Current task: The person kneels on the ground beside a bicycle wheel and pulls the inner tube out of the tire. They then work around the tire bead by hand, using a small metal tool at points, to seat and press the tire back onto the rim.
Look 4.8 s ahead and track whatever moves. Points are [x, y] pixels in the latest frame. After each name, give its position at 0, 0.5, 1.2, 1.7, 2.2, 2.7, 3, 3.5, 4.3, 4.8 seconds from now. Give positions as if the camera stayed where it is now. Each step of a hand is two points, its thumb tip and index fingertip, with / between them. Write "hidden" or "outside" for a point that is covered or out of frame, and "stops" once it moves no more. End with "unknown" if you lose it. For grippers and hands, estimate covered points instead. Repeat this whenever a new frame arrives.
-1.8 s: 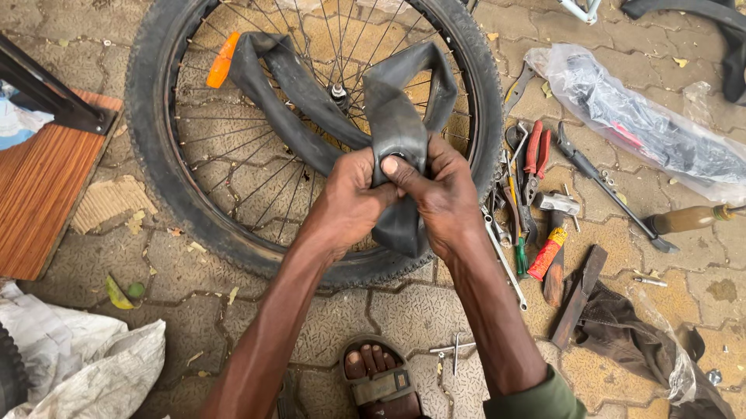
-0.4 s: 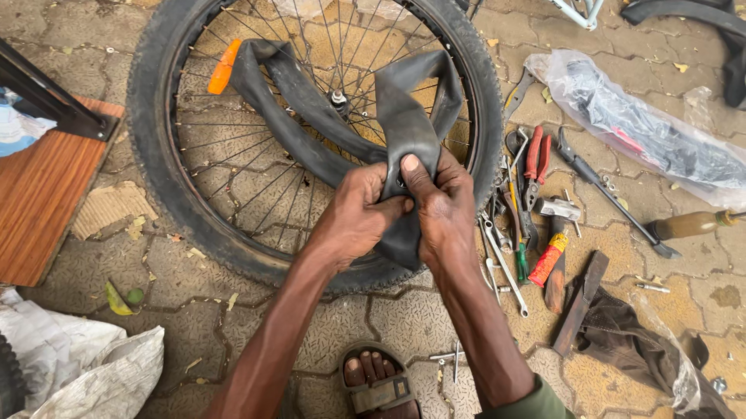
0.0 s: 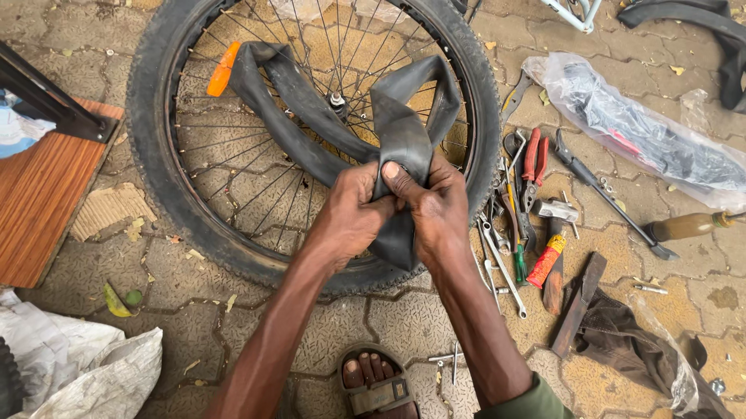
black rubber inner tube: [379, 137] [377, 139] [351, 138] [314, 158] [426, 101] [615, 134] [587, 164] stops
bicycle wheel with tire and orange reflector: [326, 105] [326, 105] [326, 105] [326, 105] [326, 105] [326, 105] [326, 105] [325, 114] [326, 135] [324, 139]
left hand: [396, 202]/[406, 189] [397, 210]/[407, 181] [366, 167]/[368, 164] [296, 177]/[299, 182] [339, 127]/[342, 112] [573, 156]/[567, 100] [387, 238]/[367, 219] [386, 247]/[378, 227] [322, 269]/[323, 259] [297, 256]/[296, 255]
right hand: [386, 170]/[389, 163] [402, 188]/[389, 153] [432, 116]/[455, 104] [350, 232]/[367, 179] [527, 164]/[514, 156] [642, 159]/[647, 138] [473, 250]/[468, 202] [419, 248]/[412, 202] [357, 289]/[358, 277] [364, 294]/[371, 281]

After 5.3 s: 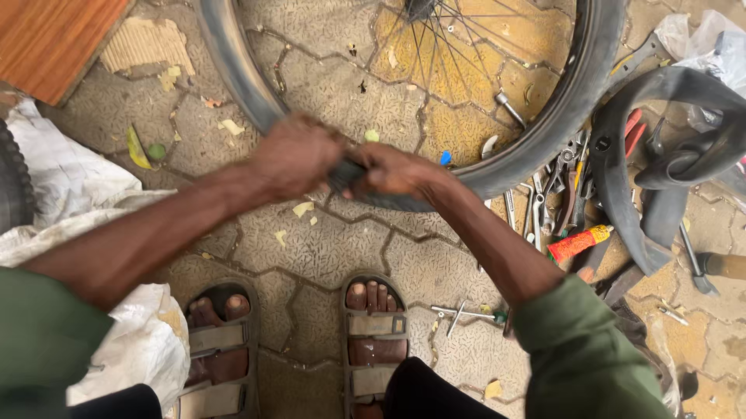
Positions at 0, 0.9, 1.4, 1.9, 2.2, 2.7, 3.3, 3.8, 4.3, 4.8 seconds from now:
left hand: [329, 175]/[329, 162] [314, 182]/[327, 155] [307, 149]/[293, 142] [311, 165]/[316, 144] [301, 152]/[308, 143] [307, 136]/[300, 138] [294, 144]/[289, 141] [285, 130]/[276, 130] [292, 156]/[292, 135] [298, 142]/[294, 132]
right hand: [349, 199]/[350, 191] [386, 207]/[380, 202] [358, 212]/[359, 198] [395, 211]/[387, 201] [335, 199]/[332, 183] [392, 211]/[395, 203] [328, 192]/[321, 179] [402, 211]/[405, 205] [322, 188]/[328, 182] [386, 206]/[401, 197]

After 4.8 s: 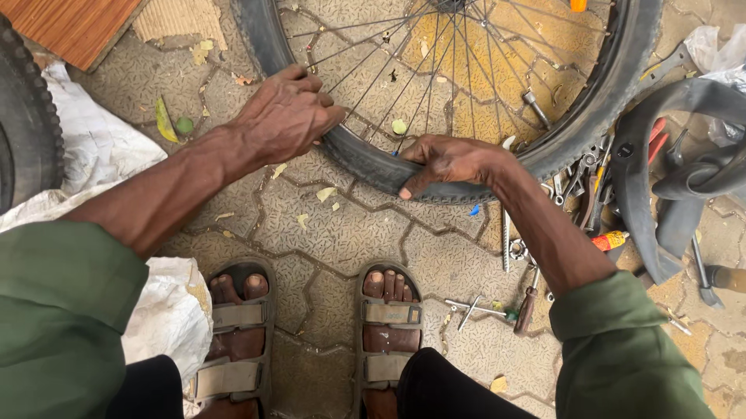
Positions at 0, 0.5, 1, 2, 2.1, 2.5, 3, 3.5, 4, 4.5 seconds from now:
left hand: [321, 128]/[318, 118] [327, 142]/[328, 124] [323, 130]/[317, 123] [318, 128]/[311, 115] [316, 119]/[312, 113] [336, 144]/[322, 135] [317, 121]/[310, 112] [314, 141]/[319, 118] [315, 121]/[306, 112] [314, 141]/[313, 124]
right hand: [405, 199]/[420, 191] [344, 178]/[350, 169] [421, 203]/[425, 194] [407, 201]/[422, 191] [413, 197]/[421, 190] [343, 171]/[342, 166] [400, 192]/[413, 189] [333, 170]/[336, 158] [403, 200]/[409, 192] [346, 179]/[352, 174]

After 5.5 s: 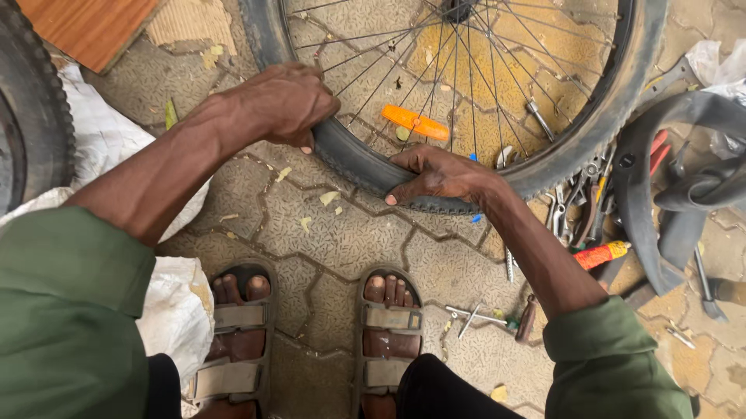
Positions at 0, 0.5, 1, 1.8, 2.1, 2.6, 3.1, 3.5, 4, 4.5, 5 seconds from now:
bicycle wheel with tire and orange reflector: [456, 12] [455, 8] [453, 16] [450, 61] [452, 64] [453, 49] [452, 4] outside outside outside [454, 2]
left hand: [325, 132]/[308, 121] [338, 106]/[286, 132] [335, 135]/[330, 145] [333, 180]/[328, 181] [335, 180]/[333, 178] [342, 167]/[335, 177] [325, 116]/[336, 106] [364, 97]/[361, 100] [349, 85]/[350, 93] [352, 149]/[350, 137] [368, 143]/[364, 137]
right hand: [392, 206]/[393, 191] [350, 176]/[348, 160] [361, 134]/[355, 158] [385, 226]/[380, 211] [385, 228]/[381, 213] [372, 234]/[385, 194] [421, 171]/[433, 124] [388, 172]/[417, 114] [389, 160]/[396, 120] [376, 145]/[384, 110] [383, 143]/[388, 109]

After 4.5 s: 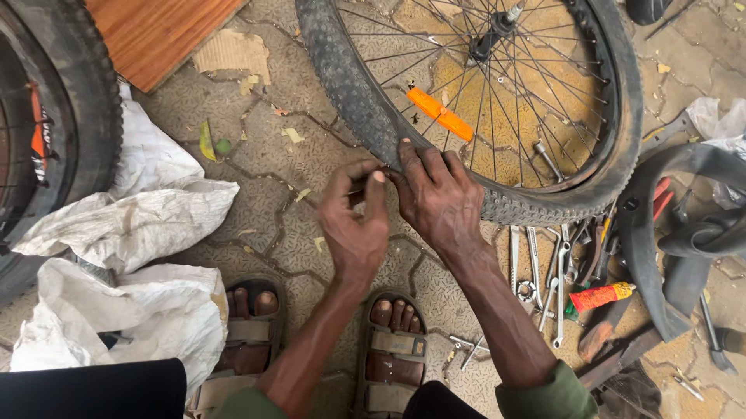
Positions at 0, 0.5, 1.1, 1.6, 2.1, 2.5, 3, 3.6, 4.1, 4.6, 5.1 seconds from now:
bicycle wheel with tire and orange reflector: [480, 49] [478, 53] [480, 53] [478, 58] [486, 52] [514, 54] [512, 62] [512, 68] [514, 73] [516, 72] [517, 91]
left hand: [375, 177]/[374, 166] [390, 173]/[387, 167] [392, 172]/[388, 175] [383, 175]/[379, 181] [385, 168]/[401, 138] [442, 173]/[462, 153] [433, 162]/[445, 150] [445, 180]/[451, 163] [439, 178]/[440, 178] [443, 181]/[447, 172] [441, 192]/[451, 180]
right hand: [396, 175]/[406, 143] [403, 173]/[410, 142] [409, 179]/[411, 143] [400, 179]/[406, 146] [405, 182]/[419, 147] [464, 192]/[492, 168] [459, 186]/[469, 160] [456, 189]/[467, 164] stops

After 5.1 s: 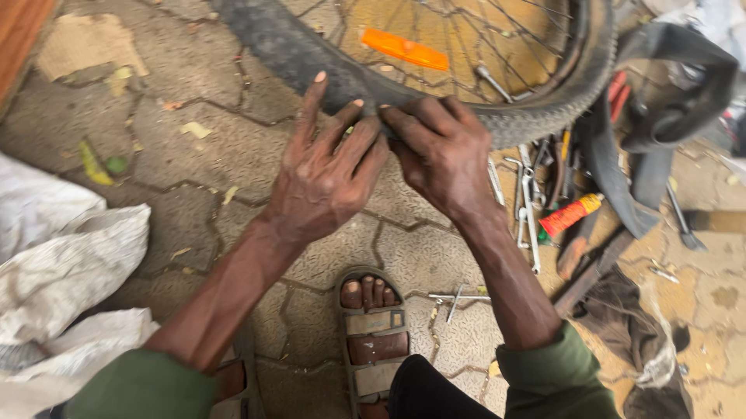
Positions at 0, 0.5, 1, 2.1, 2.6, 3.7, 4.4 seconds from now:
bicycle wheel with tire and orange reflector: [425, 9] outside outside outside outside [413, 19] [403, 59]
brown-handled flat screwdriver: [517, 240] [517, 240] hidden [530, 263] [551, 228] [370, 182] [370, 156]
left hand: [372, 150]/[379, 135] [366, 142]/[370, 129] [351, 125]/[355, 99] [355, 134]/[367, 100] [305, 57]/[243, 59] [328, 155]/[315, 156] [324, 184]/[299, 175]
right hand: [394, 137]/[388, 110] [387, 139]/[383, 108] [385, 143]/[384, 108] [526, 241]/[527, 239] [531, 217]/[535, 218] [359, 205]/[374, 182] [362, 188]/[371, 176]

